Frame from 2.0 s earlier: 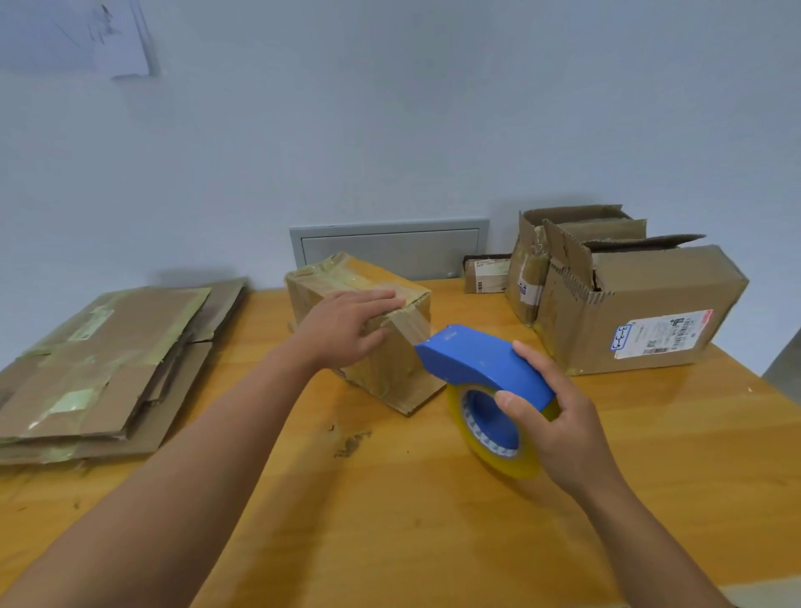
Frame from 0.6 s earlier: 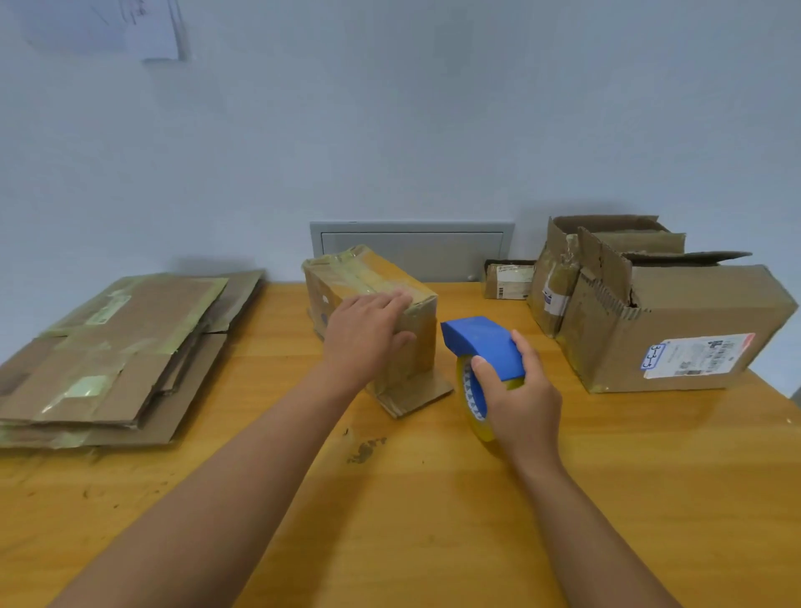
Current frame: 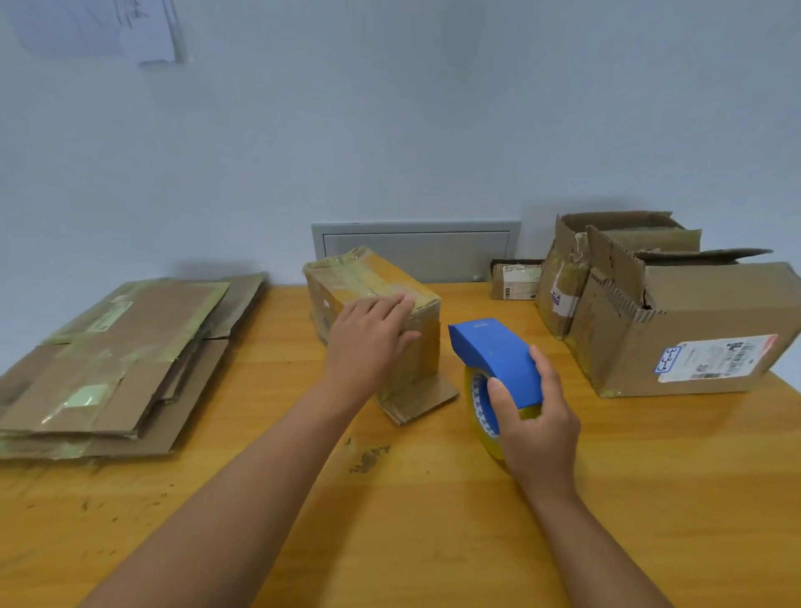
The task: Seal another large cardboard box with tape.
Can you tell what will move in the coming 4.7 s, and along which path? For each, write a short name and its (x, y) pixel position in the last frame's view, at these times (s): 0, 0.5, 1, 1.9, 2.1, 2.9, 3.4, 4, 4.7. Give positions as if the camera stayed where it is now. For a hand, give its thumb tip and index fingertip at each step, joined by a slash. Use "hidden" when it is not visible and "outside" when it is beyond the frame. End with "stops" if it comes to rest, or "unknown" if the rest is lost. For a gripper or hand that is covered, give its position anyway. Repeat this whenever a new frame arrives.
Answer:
small taped cardboard box: (374, 325) (374, 324) (385, 326) (394, 329) (391, 327) stops
blue tape dispenser with tape roll: (497, 382) (497, 382) (498, 383) (492, 382) (501, 380) (473, 312) (471, 313) (471, 318) (465, 323)
left hand: (415, 332)/(404, 301) (418, 326)/(402, 306) (379, 316)/(393, 302) (385, 335)/(387, 301) (392, 345)/(384, 296) (391, 285)/(415, 291) (395, 298)/(400, 279) (362, 264)/(382, 271) (368, 276)/(389, 310)
right hand: (498, 383)/(530, 345) (499, 384)/(527, 345) (501, 386)/(528, 345) (492, 374)/(530, 340) (505, 371)/(539, 336) (523, 282)/(502, 259) (514, 278)/(488, 262) (514, 284)/(485, 267) (505, 298)/(485, 273)

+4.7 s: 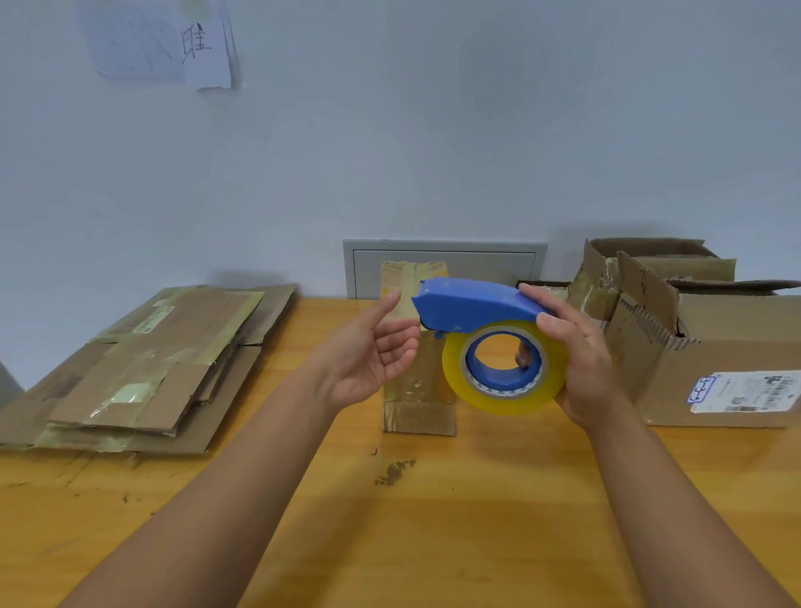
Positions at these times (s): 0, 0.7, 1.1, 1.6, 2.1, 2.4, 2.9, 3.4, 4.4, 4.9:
small taped cardboard box: (418, 343) (418, 343) (418, 343) (418, 343) (418, 343) (418, 343) (418, 343) (418, 343) (395, 336) (401, 335)
blue tape dispenser with tape roll: (497, 342) (488, 351) (492, 346) (487, 319) (523, 323) (527, 316) (533, 316) (527, 330) (486, 343) (532, 355)
left hand: (405, 293)/(422, 326) (410, 325)/(426, 327) (396, 323)/(418, 335) (386, 306)/(395, 308) (367, 300)/(366, 310) (368, 284)/(366, 301) (381, 307)/(378, 315) (379, 313)/(358, 310) (419, 349)/(403, 324) (429, 345)/(406, 324)
right hand: (539, 319)/(519, 294) (529, 328)/(506, 302) (531, 327)/(511, 297) (525, 310)/(510, 269) (548, 302)/(533, 271) (557, 299)/(537, 269) (556, 293)/(536, 265) (551, 308)/(530, 284) (508, 324)/(498, 297) (546, 341)/(533, 305)

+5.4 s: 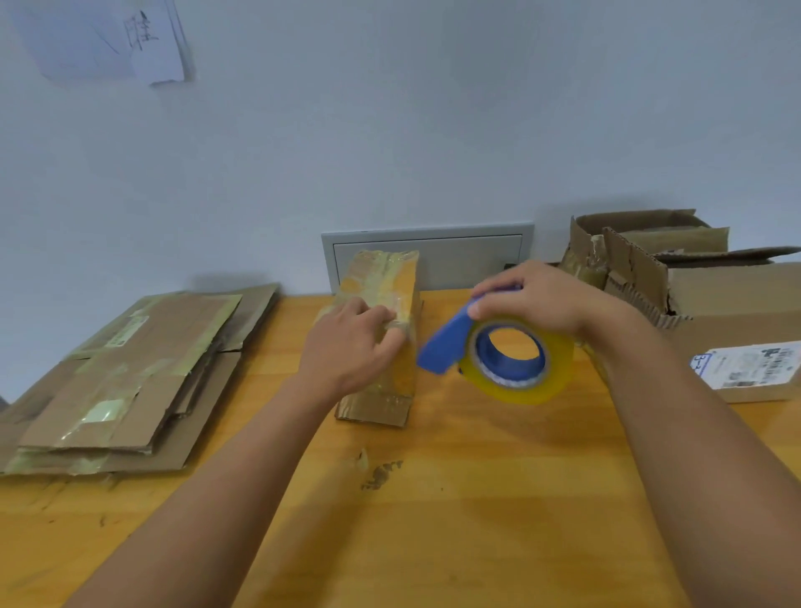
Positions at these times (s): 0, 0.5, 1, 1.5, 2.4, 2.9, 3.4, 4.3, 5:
small taped cardboard box: (378, 331) (380, 331) (375, 330) (373, 332) (375, 334) (375, 335) (373, 333) (365, 336) (347, 330)
blue tape dispenser with tape roll: (503, 346) (492, 357) (469, 361) (473, 363) (474, 364) (474, 364) (474, 363) (474, 364) (494, 358)
left hand: (398, 320)/(393, 306) (412, 311)/(391, 312) (410, 334)/(391, 320) (406, 326)/(395, 319) (414, 329)/(387, 325) (388, 320)/(386, 318) (390, 325)/(382, 325) (360, 325)/(356, 323) (397, 334)/(378, 320)
right hand: (470, 309)/(465, 307) (490, 319)/(503, 301) (465, 340)/(490, 315) (470, 352)/(497, 324) (474, 354)/(498, 324) (473, 354)/(497, 324) (475, 355)/(498, 324) (471, 352)/(499, 324) (492, 344)/(526, 320)

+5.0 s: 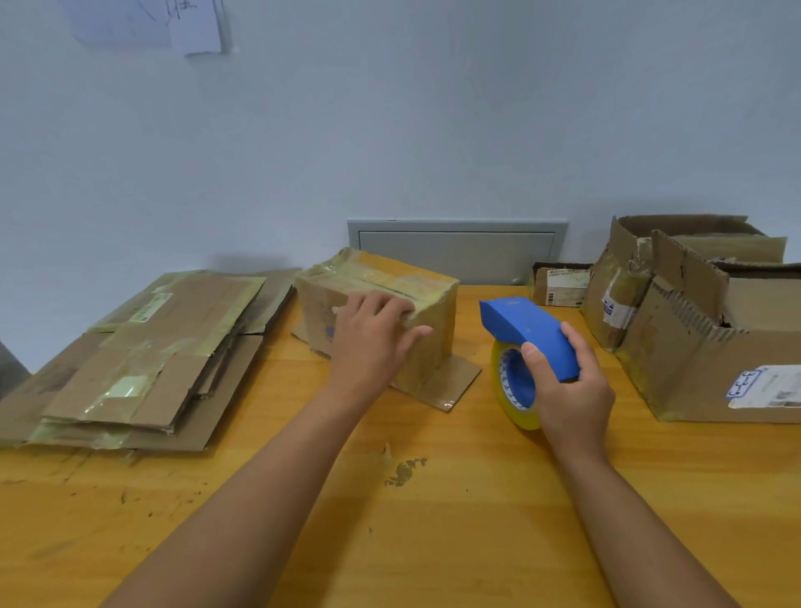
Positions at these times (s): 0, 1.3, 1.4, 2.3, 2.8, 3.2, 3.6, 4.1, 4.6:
small taped cardboard box: (378, 321) (376, 321) (376, 322) (381, 318) (385, 326) (382, 329) (381, 318) (356, 310) (426, 340)
left hand: (429, 328)/(409, 313) (416, 305)/(419, 305) (416, 312)/(418, 303) (447, 314)/(421, 304) (461, 307)/(411, 289) (383, 335)/(383, 293) (405, 310)/(409, 282) (436, 296)/(412, 289) (396, 338)/(407, 324)
right hand: (529, 345)/(564, 323) (522, 347)/(557, 323) (522, 347)/(557, 322) (526, 348)/(561, 323) (535, 344)/(567, 322) (540, 344)/(570, 322) stops

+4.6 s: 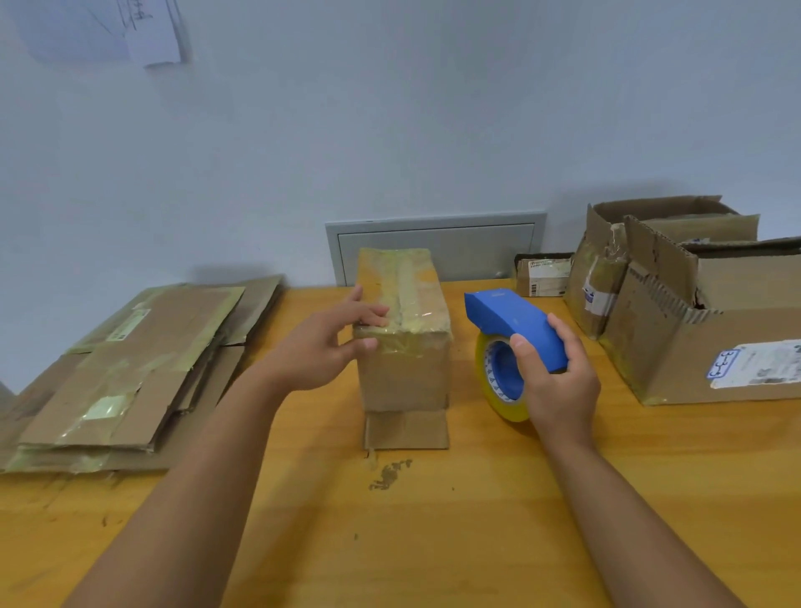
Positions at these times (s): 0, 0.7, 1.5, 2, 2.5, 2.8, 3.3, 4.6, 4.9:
small taped cardboard box: (403, 341) (407, 346) (404, 342) (392, 346) (392, 346) (392, 346) (392, 346) (392, 346) (373, 340)
blue tape dispenser with tape roll: (514, 352) (510, 353) (535, 350) (511, 309) (490, 312) (490, 320) (495, 319) (471, 312) (472, 314)
left hand: (373, 341)/(384, 326) (378, 331)/(392, 331) (411, 339)/(396, 303) (395, 256)/(419, 285) (403, 281)/(405, 298) (387, 305)/(389, 308) (361, 297)/(365, 296) (343, 308)/(334, 337) (356, 317)/(359, 293)
right hand: (522, 338)/(549, 314) (515, 340)/(543, 315) (547, 333)/(571, 305) (560, 275)/(545, 240) (530, 283)/(518, 242) (518, 301)/(505, 253) (519, 297)/(504, 262) (462, 277)/(456, 248) (466, 279)/(460, 249)

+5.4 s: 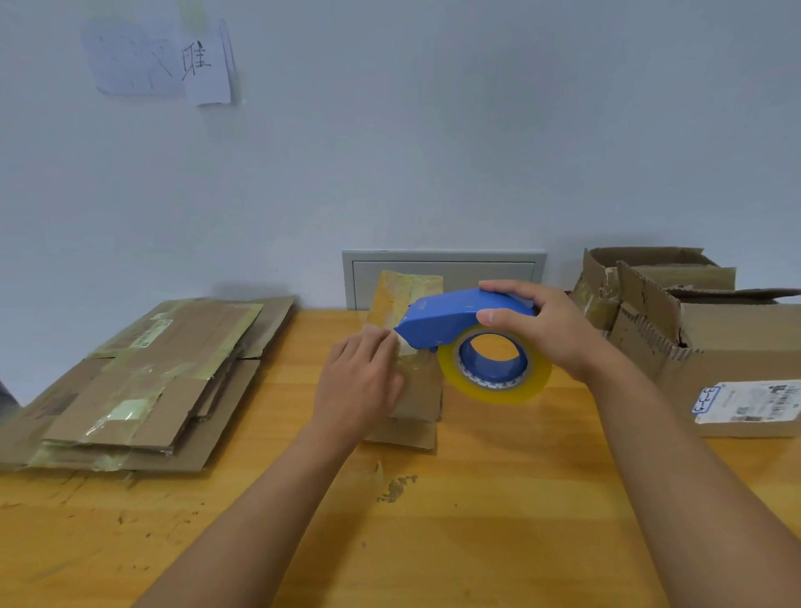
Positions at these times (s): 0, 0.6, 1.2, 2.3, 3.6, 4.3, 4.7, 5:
small taped cardboard box: (403, 355) (404, 352) (407, 349) (393, 341) (390, 338) stops
blue tape dispenser with tape roll: (482, 343) (511, 349) (502, 367) (503, 377) (484, 380) stops
left hand: (391, 372)/(393, 347) (400, 357)/(392, 346) (434, 363)/(414, 338) (402, 356)/(406, 331) (413, 339)/(402, 339) (417, 349)/(404, 323) (409, 349)/(400, 326) (410, 340)/(402, 321)
right hand: (482, 313)/(477, 285) (522, 323)/(507, 292) (514, 340)/(508, 313) (482, 349)/(476, 329) (483, 370)/(508, 343) stops

